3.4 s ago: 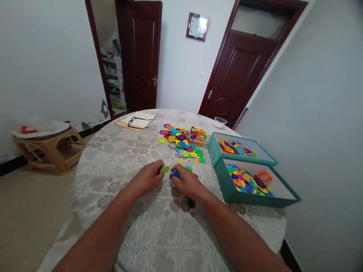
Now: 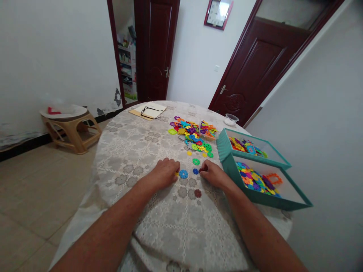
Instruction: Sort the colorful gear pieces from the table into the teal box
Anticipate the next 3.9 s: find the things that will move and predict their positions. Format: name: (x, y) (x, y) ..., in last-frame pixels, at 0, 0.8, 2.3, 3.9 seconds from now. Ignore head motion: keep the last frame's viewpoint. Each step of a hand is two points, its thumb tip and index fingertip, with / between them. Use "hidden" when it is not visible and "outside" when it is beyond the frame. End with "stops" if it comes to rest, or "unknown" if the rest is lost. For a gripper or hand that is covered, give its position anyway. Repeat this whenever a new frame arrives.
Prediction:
light blue gear: (183, 175) (183, 175) (184, 166) hidden
left hand: (174, 177)/(177, 174) (175, 174)/(179, 171) (182, 170)/(182, 169) (183, 163)/(185, 165)
right hand: (203, 173)/(202, 171) (198, 176)/(197, 174) (194, 166)/(191, 160) (250, 136)/(248, 132)

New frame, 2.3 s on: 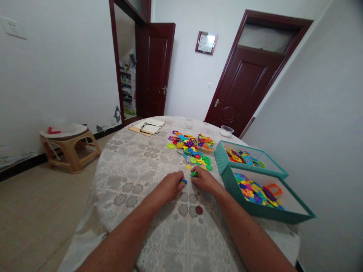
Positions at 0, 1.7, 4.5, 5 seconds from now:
pile of colorful gears: (189, 150) (189, 150) (186, 165) (186, 173)
left hand: (182, 185)/(183, 184) (183, 178)/(186, 181) (195, 152)/(194, 150) (196, 162)/(195, 158)
right hand: (194, 181)/(191, 174) (245, 148)/(243, 144) (184, 199)/(179, 192) (187, 203)/(186, 200)

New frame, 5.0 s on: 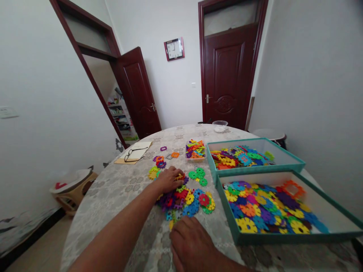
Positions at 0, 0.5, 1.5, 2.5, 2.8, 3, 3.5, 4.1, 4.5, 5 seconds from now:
pile of colorful gears: (180, 196) (183, 203) (181, 202) (178, 199) (177, 203) (176, 202) (175, 200) (171, 203) (166, 204) (160, 205)
left hand: (183, 182)/(183, 176) (194, 187)/(193, 181) (198, 183)/(197, 176) (216, 203)/(205, 186) (203, 205)/(204, 194) (215, 216)/(212, 200) (202, 210)/(203, 208) (188, 222)/(191, 209) (171, 226)/(176, 215) (162, 219)/(171, 202)
right hand: (172, 251)/(173, 245) (166, 265)/(173, 257) (161, 260)/(172, 262) outside/(172, 266) outside/(172, 271) outside outside outside (185, 230)/(180, 230) (186, 226)/(182, 215)

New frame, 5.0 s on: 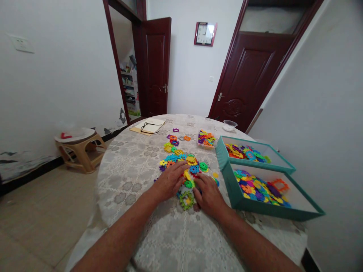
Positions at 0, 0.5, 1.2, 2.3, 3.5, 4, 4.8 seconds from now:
stack of green, yellow and red pieces: (187, 200) (186, 201) (186, 180) (170, 171) (173, 170) (173, 170) (181, 176)
left hand: (182, 178)/(191, 168) (175, 174)/(179, 168) (179, 182)/(182, 184) (170, 168)/(169, 162) (176, 174)/(174, 163) (171, 174)/(171, 162) (180, 177)/(180, 163)
right hand: (196, 189)/(193, 181) (189, 199)/(190, 196) (188, 178)/(192, 181) (196, 177)/(192, 172) (185, 181)/(180, 174) (192, 174)/(189, 173) (182, 179)/(183, 170)

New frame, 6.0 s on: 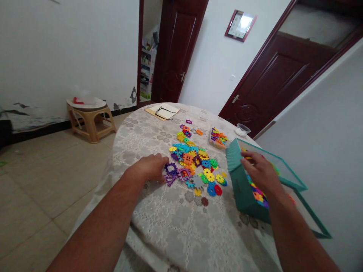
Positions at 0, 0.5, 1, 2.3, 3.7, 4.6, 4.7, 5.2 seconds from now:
bunch of purple and grey square pieces: (172, 173) (177, 173) (181, 175) (187, 171) (245, 150) (262, 158) stops
left hand: (163, 181)/(168, 168) (169, 182)/(176, 167) (172, 180)/(177, 175) (180, 172)/(177, 175) (177, 171)/(179, 166) (170, 177)/(172, 174) (170, 177)/(172, 174) (176, 172)/(180, 171)
right hand: (242, 160)/(240, 155) (203, 184)/(197, 175) (197, 172)/(199, 176) (192, 180)/(189, 177) (247, 152)/(246, 151) unknown

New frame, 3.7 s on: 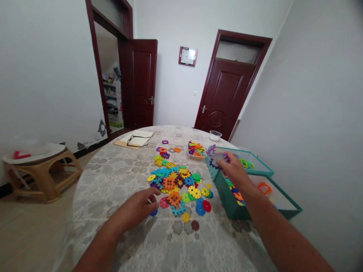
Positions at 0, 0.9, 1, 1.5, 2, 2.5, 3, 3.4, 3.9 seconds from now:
bunch of purple and grey square pieces: (217, 158) (230, 162) stops
bunch of orange and blue square pieces: (175, 202) (175, 202) (175, 202) (175, 202) (179, 201) (180, 205) (180, 209) (178, 202) (165, 197)
left hand: (158, 205)/(160, 198) (153, 214)/(155, 210) (153, 214)/(154, 210) (158, 206)/(163, 202) (162, 208)/(166, 202) (173, 215)/(177, 210) (171, 212)/(176, 206) (173, 201)/(173, 204) (165, 198)/(167, 195)

